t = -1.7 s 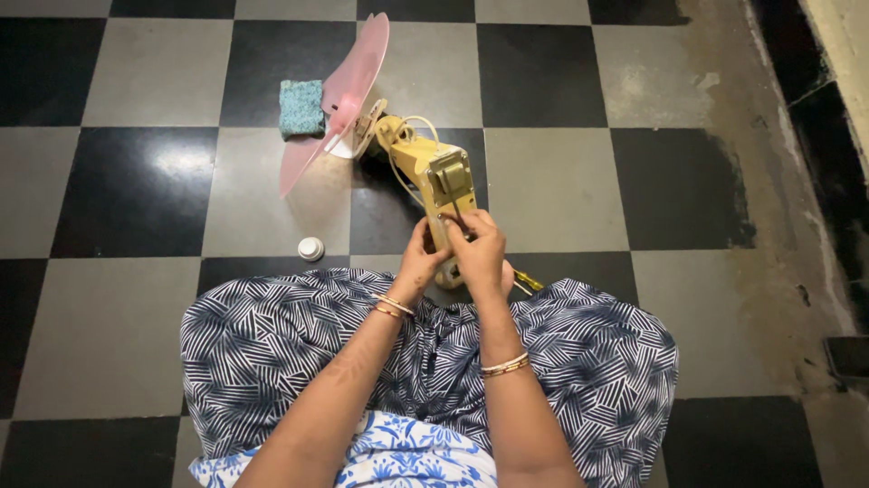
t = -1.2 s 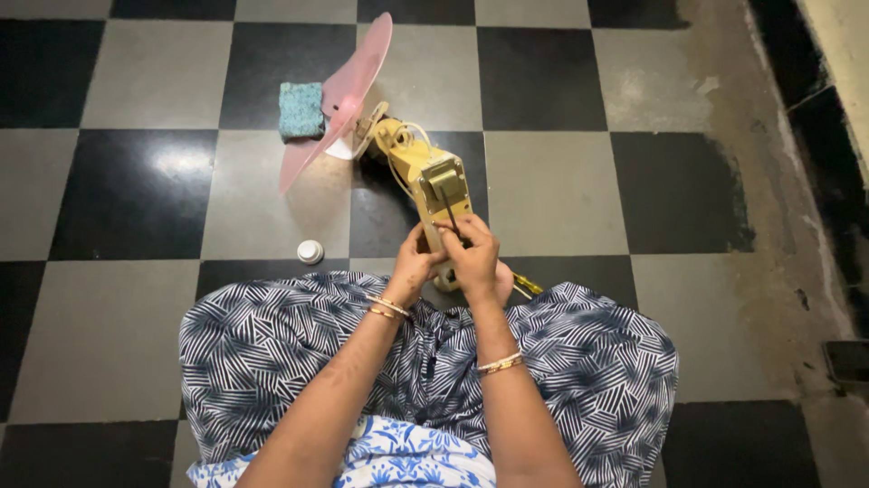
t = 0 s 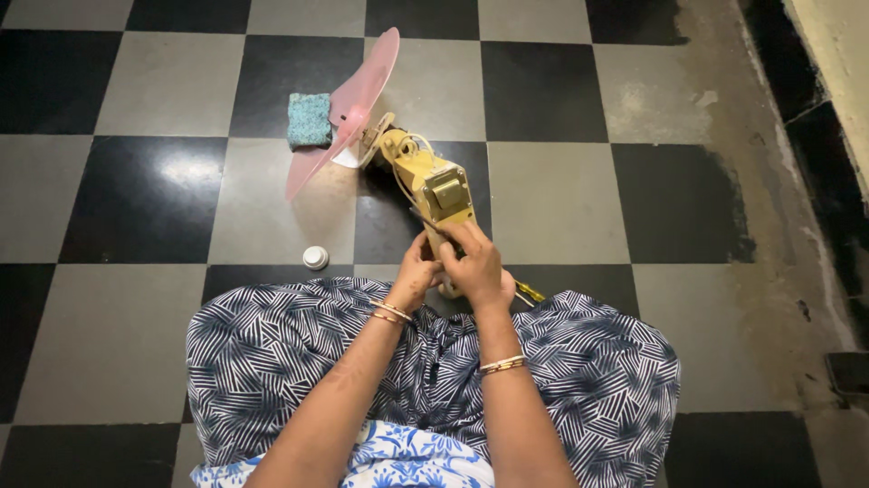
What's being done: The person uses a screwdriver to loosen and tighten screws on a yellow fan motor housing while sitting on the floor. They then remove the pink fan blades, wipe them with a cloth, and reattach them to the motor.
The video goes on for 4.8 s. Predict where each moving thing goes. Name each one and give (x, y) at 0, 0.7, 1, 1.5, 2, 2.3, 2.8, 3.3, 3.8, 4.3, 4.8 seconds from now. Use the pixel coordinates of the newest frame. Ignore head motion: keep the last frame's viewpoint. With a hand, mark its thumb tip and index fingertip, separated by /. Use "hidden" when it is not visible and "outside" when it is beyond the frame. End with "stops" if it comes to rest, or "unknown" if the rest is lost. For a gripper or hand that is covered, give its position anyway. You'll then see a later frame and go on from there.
green-handled screwdriver: (439, 230) (442, 231) (480, 238) (477, 276) (474, 273) (476, 272) (476, 271) (484, 284) (467, 262) (500, 267) (440, 247)
right hand: (447, 242)/(443, 227) (437, 235)/(447, 229) (468, 242)/(476, 213) (486, 291)/(483, 278) (480, 280)/(477, 270) (483, 278)/(477, 272) (482, 279)/(478, 273) (509, 270)/(489, 258) (486, 300)/(483, 262) (485, 265)/(499, 249) (436, 249)/(446, 224)

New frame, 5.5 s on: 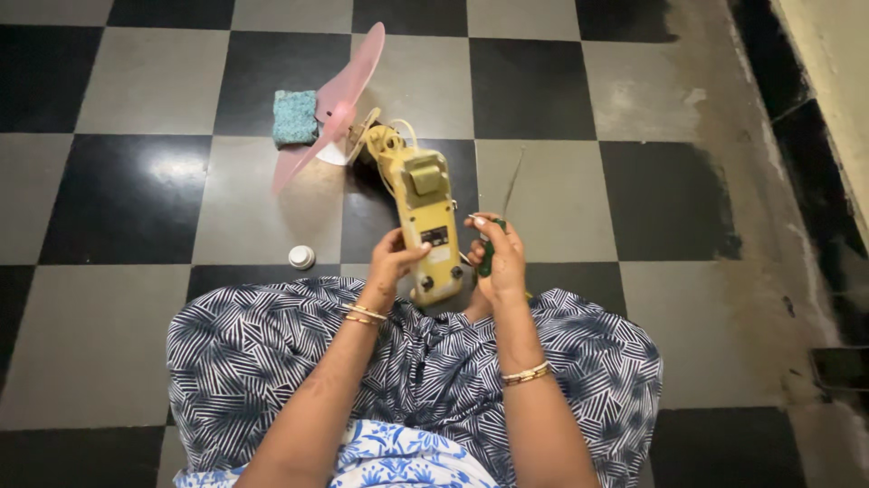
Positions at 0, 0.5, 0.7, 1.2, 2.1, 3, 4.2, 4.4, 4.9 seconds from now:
yellow fan with pink blades: (418, 183) (380, 190) (391, 195) (405, 194) (406, 196) (400, 202) (409, 207) stops
green-handled screwdriver: (497, 230) (473, 230) (456, 227) (452, 230) (445, 239) (476, 229) (464, 229) (466, 230) (456, 234)
left hand: (424, 248)/(419, 231) (395, 253)/(402, 241) (402, 258)/(407, 243) (383, 235)/(402, 231) (396, 237)/(407, 231) (406, 243)/(407, 237) (419, 248)/(417, 239) stops
right hand: (481, 222)/(481, 217) (464, 230)/(458, 219) (441, 227)/(436, 226) (435, 238)/(438, 228) (423, 251)/(437, 238) (457, 218)/(454, 231) (446, 228)/(446, 224) (447, 229)/(447, 224) (439, 235)/(436, 228)

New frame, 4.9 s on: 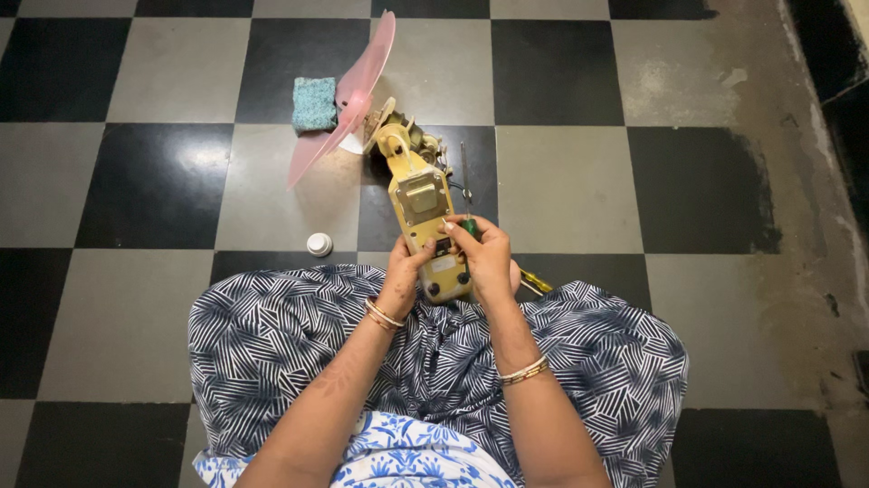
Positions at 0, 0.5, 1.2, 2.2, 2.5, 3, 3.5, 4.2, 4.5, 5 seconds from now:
green-handled screwdriver: (468, 225) (460, 229) (435, 236) (423, 237) (421, 236) (429, 253) (458, 242) (480, 282) (453, 276) (446, 268)
left hand: (431, 240)/(430, 229) (431, 241)/(430, 230) (427, 248)/(427, 228) (428, 245)/(426, 226) (429, 245)/(427, 226) (432, 247)/(429, 230) (432, 244)/(432, 230) (412, 234)/(423, 223) stops
right hand: (451, 226)/(448, 219) (442, 231)/(442, 227) (421, 237)/(421, 235) (422, 243)/(425, 225) (420, 243)/(424, 227) (418, 247)/(424, 228) (452, 251)/(467, 226) (481, 293)/(482, 273) (459, 296)/(459, 278) (455, 295)/(454, 278)

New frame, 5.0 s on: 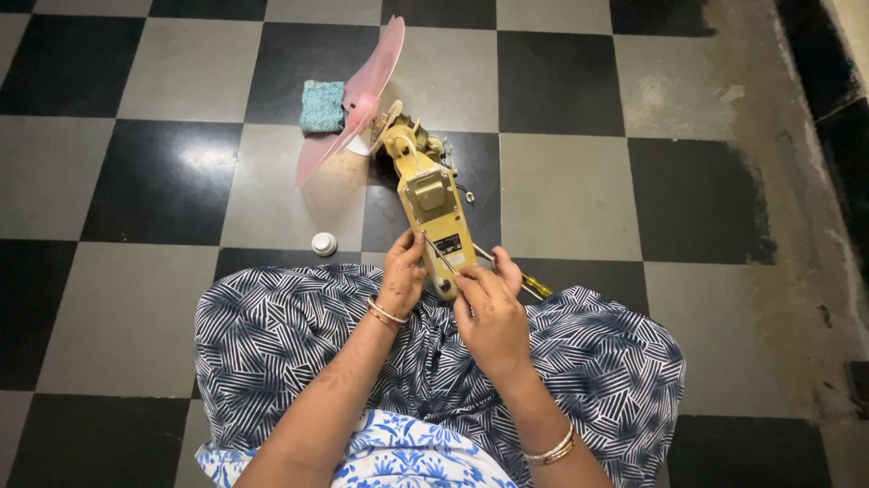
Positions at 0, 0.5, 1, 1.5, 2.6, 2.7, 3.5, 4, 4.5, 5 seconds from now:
yellow fan with pink blades: (429, 195) (429, 197) (429, 197) (431, 195) (427, 191) (426, 189) (400, 169) (406, 187) stops
green-handled screwdriver: (451, 268) (442, 263) (442, 262) (448, 270) (435, 251) (433, 248) (431, 183) (405, 191) (404, 183) (410, 184)
right hand: (460, 295)/(459, 278) (458, 297)/(448, 274) (442, 278)/(452, 259) (449, 286)/(462, 275) (443, 282)/(451, 283) (436, 291)/(439, 281) (442, 185)/(432, 173) (402, 178)/(416, 158) (405, 167)/(431, 149) (418, 187)/(423, 168)

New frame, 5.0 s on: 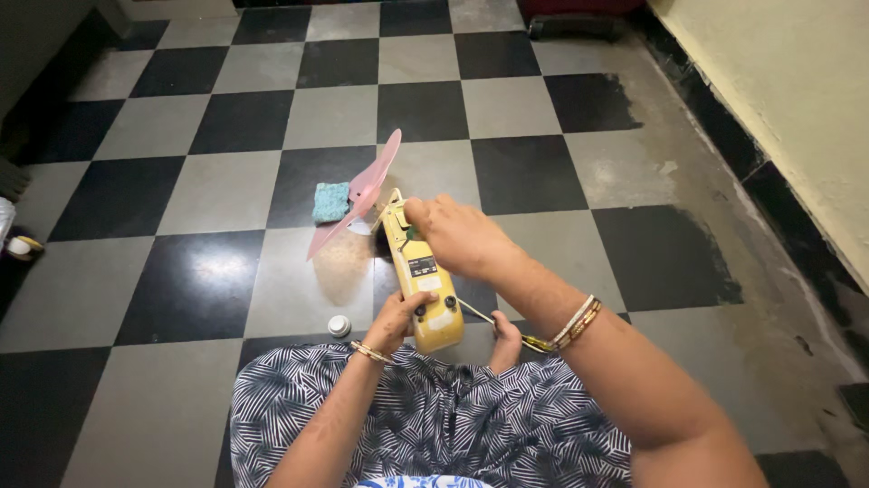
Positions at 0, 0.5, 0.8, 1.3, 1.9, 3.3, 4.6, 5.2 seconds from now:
yellow fan with pink blades: (410, 249) (402, 261) (406, 229) (408, 240) (443, 262) (459, 250) (473, 239) (460, 221)
green-handled screwdriver: (410, 233) (400, 254) (405, 256) (412, 259) (459, 279) (489, 306) (536, 261) (428, 274)
left hand: (432, 296)/(435, 291) (436, 296)/(438, 291) (446, 300)/(446, 293) (445, 304)/(447, 294) (473, 327)/(442, 317) (382, 223)/(373, 228) (386, 239)/(380, 219) (330, 242)/(334, 244)
right hand: (417, 235)/(420, 219) (415, 244)/(412, 235) (417, 261)/(421, 259) (444, 278)/(446, 263) (474, 270)/(488, 263) (457, 307)/(515, 291) (518, 281)/(523, 250) (427, 278)/(427, 266)

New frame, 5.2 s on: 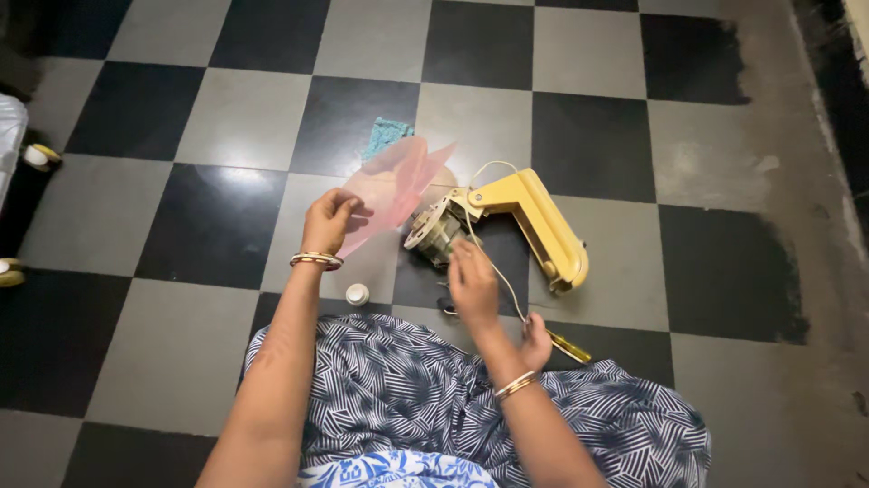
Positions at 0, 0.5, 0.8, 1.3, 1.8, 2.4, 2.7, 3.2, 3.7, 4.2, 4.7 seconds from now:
yellow fan with pink blades: (500, 197) (496, 199) (493, 198) (491, 203) (502, 204) (509, 215) (515, 227) (483, 227) (479, 214) (496, 206) (499, 215)
green-handled screwdriver: (455, 253) (440, 259) (479, 255) (503, 236) (590, 256) (591, 254) (596, 268) (566, 264) (560, 287) (594, 302) (594, 302)
left hand: (354, 201)/(358, 204) (351, 204)/(354, 210) (349, 206)/(354, 209) (396, 264)/(419, 237) (470, 328)/(498, 296) (427, 254)/(439, 266) (484, 266)/(469, 237) (432, 271)/(415, 254) (430, 262)/(418, 249) (440, 273)/(428, 255) (454, 275)/(443, 256)
right hand: (453, 258)/(454, 245) (443, 260)/(444, 246) (485, 261)/(494, 245) (497, 241)/(496, 225) (555, 245)/(563, 243) (560, 248)/(565, 262) (566, 269)/(571, 278) (534, 259)/(540, 270) (559, 280)/(570, 284) (441, 281)/(411, 225) (443, 259)/(429, 224)

